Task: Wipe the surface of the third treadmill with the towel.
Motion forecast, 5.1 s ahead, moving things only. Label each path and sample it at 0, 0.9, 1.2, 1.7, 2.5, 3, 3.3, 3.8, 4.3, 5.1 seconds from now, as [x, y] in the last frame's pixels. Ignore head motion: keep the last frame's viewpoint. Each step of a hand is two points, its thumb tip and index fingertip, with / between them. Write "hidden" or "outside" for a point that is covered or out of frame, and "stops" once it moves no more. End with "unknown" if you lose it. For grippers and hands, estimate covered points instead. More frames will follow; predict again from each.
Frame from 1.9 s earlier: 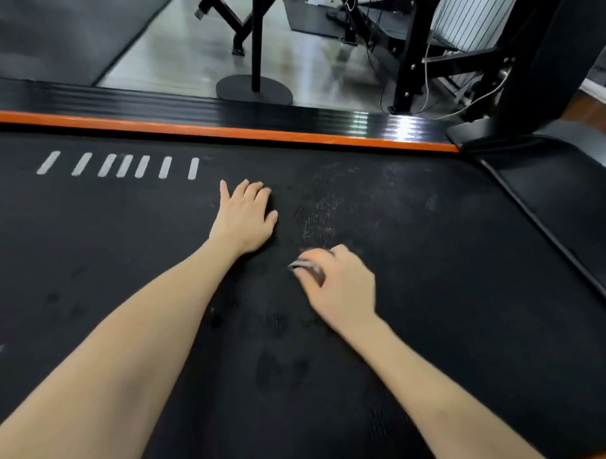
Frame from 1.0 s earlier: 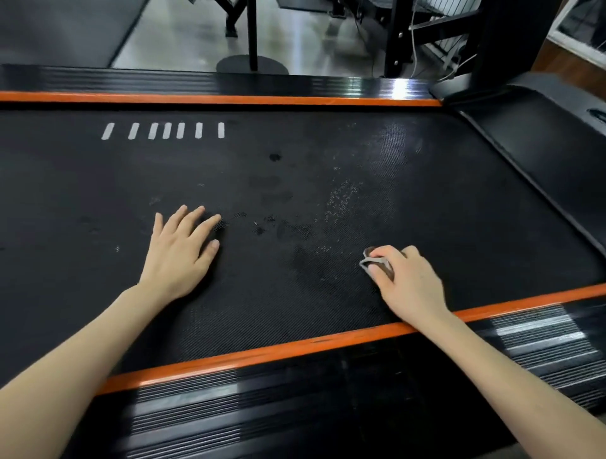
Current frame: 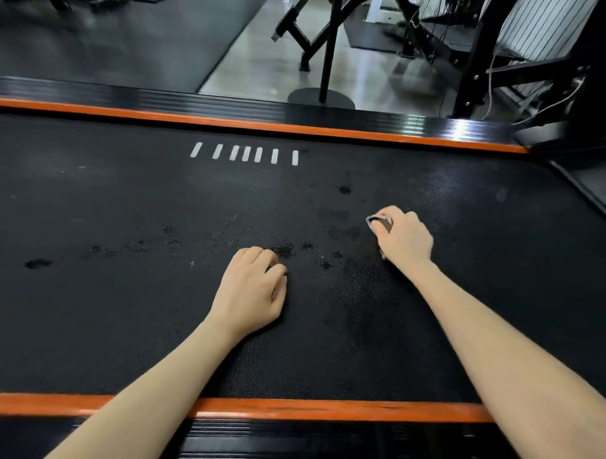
small gray-brown towel: [382, 225] [365, 233] [350, 276] [347, 172] [379, 147] [313, 149] [310, 223] [311, 232] [374, 286] [280, 338]
left hand: [281, 273]/[276, 277] [282, 275]/[271, 278] [274, 254]/[269, 259] [288, 192]/[285, 175] [289, 189]/[284, 178] [289, 192]/[282, 184] [286, 189]/[283, 175] [265, 214]/[265, 200] [252, 287]/[249, 271] [246, 289]/[257, 265]
right hand: [373, 219]/[376, 214] [356, 231]/[356, 224] [342, 280]/[341, 272] [341, 169]/[342, 166] [377, 142]/[382, 141] [310, 145]/[313, 143] [304, 222]/[304, 215] [302, 230]/[306, 225] [365, 280]/[364, 269] [269, 337]/[268, 323]

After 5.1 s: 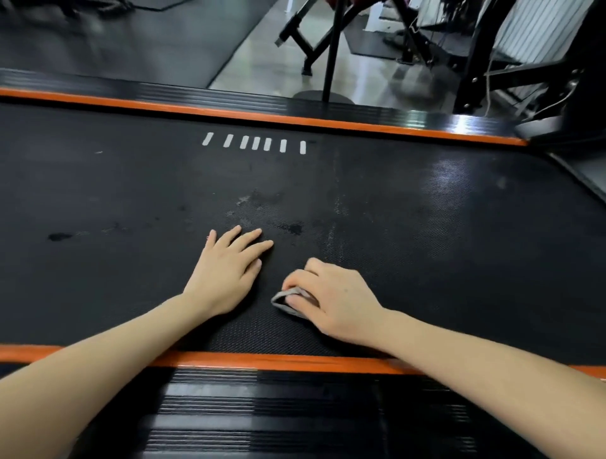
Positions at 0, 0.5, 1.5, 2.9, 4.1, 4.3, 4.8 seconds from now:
small gray-brown towel: [294, 301] [341, 232] [267, 232] [263, 171] [265, 156] [267, 164] [278, 219]
left hand: [261, 259]/[269, 241] [238, 238]/[237, 217] [208, 182]/[214, 166] [224, 179]/[228, 172] [225, 179]/[228, 173] [224, 180]/[229, 173] [223, 177]/[229, 167]
right hand: [286, 297]/[283, 290] [321, 257]/[330, 212] [252, 234]/[263, 223] [253, 171]/[261, 168] [251, 149]/[266, 157] [255, 160]/[270, 164] [265, 216]/[279, 219]

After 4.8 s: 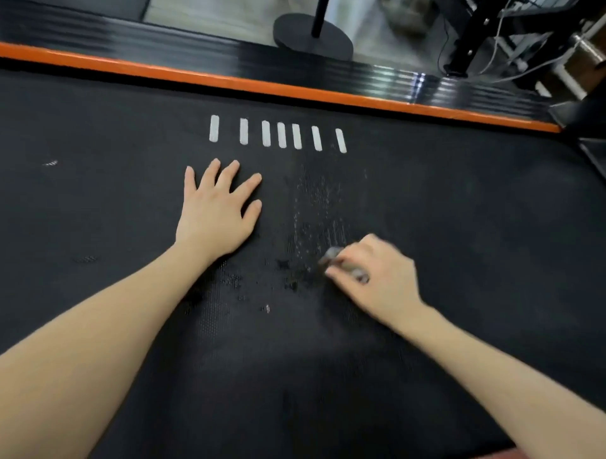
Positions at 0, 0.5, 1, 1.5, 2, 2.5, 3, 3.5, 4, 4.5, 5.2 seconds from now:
small gray-brown towel: [345, 266] [348, 349] [323, 433] [410, 395] [287, 396] [269, 359] [281, 304] [269, 244] [268, 257] [255, 221] [268, 136]
left hand: [257, 199]/[254, 176] [260, 221]/[259, 189] [219, 305]/[225, 272] [217, 309]/[222, 271] [216, 312]/[222, 274] [212, 311]/[213, 272] [147, 302]/[141, 265] [152, 303]/[159, 265] [206, 191]/[208, 167] [203, 199]/[206, 182] [205, 199]/[206, 183]
right hand: [330, 265]/[341, 261] [335, 357]/[351, 345] [307, 445]/[316, 414] [370, 394]/[413, 355] [263, 408]/[277, 387] [251, 368]/[261, 356] [262, 297]/[276, 294] [260, 242]/[271, 240] [249, 259]/[262, 257] [240, 220]/[250, 219] [259, 140]/[270, 120]

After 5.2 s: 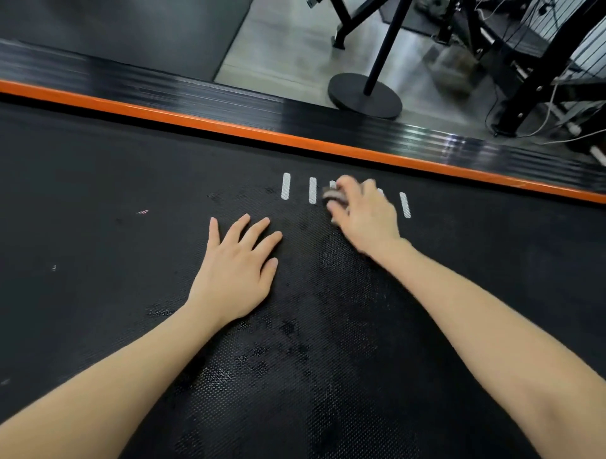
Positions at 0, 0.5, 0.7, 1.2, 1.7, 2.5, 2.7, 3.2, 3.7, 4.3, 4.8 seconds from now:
small gray-brown towel: [337, 197] [309, 160] [312, 198] [308, 219] [332, 381] outside outside [277, 399] [305, 338] [232, 372] [194, 367]
left hand: [275, 257]/[273, 238] [275, 258]/[275, 238] [273, 258]/[274, 238] [264, 253]/[276, 231] [229, 290]/[249, 267] [155, 432]/[180, 384] [156, 436]/[182, 384] [161, 432]/[178, 375] [159, 427]/[174, 380] [106, 367]/[126, 328] [109, 363]/[137, 325]
right hand: [329, 201]/[339, 181] [306, 157]/[314, 151] [310, 197]/[311, 189] [311, 214]/[314, 208] [334, 386]/[332, 357] outside outside/[310, 452] [282, 400]/[285, 378] [294, 360]/[304, 309] [211, 388]/[238, 345] [174, 387]/[202, 346]

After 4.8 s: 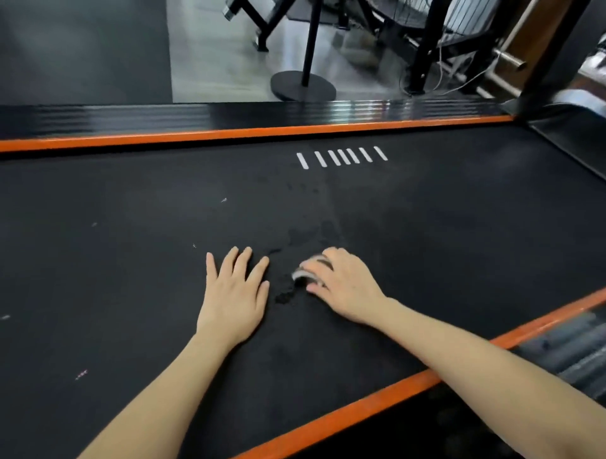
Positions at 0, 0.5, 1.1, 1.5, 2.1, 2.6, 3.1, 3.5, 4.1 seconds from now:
small gray-brown towel: [311, 272] [316, 265] [296, 202] [290, 203] [294, 177] [296, 152] [307, 141] [293, 142] [284, 167]
left hand: [263, 284]/[257, 269] [259, 252]/[251, 244] [266, 239]/[269, 224] [267, 239]/[271, 224] [207, 193]/[197, 187] [205, 195]/[198, 185] [205, 196]/[198, 186] [204, 197]/[198, 187] [202, 196]/[198, 178]
right hand: [307, 283]/[307, 263] [315, 277]/[308, 259] [293, 206]/[294, 195] [286, 211]/[285, 197] [289, 181]/[292, 174] [288, 154]/[295, 148] [304, 137]/[316, 133] [291, 139]/[296, 131] [277, 169]/[281, 158]

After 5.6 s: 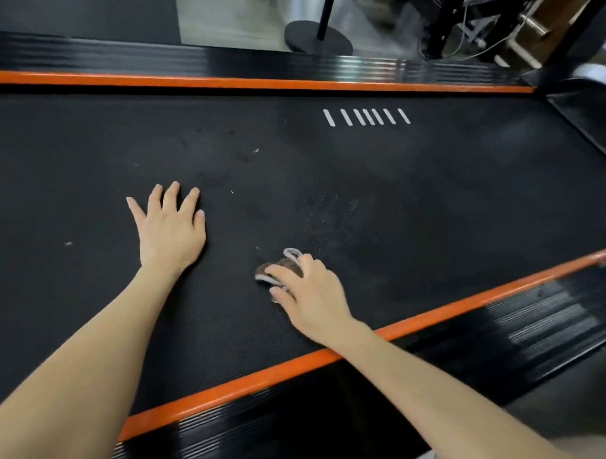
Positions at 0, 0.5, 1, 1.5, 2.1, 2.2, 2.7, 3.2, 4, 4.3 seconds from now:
small gray-brown towel: [281, 271] [285, 281] [252, 243] [236, 213] [268, 212] [273, 200] [263, 135] [263, 131] [243, 184] [275, 122]
left hand: [197, 211]/[191, 192] [197, 212]/[191, 193] [198, 211]/[191, 199] [193, 209]/[193, 196] [192, 209]/[193, 199] [191, 210]/[193, 198] [203, 180]/[198, 168] stops
right hand: [272, 290]/[270, 272] [281, 293]/[277, 280] [245, 256]/[241, 246] [230, 220]/[228, 210] [261, 221]/[257, 215] [268, 203]/[266, 199] [262, 130]/[264, 125] [260, 125]/[263, 124] [236, 185]/[234, 183] [268, 117]/[276, 109]

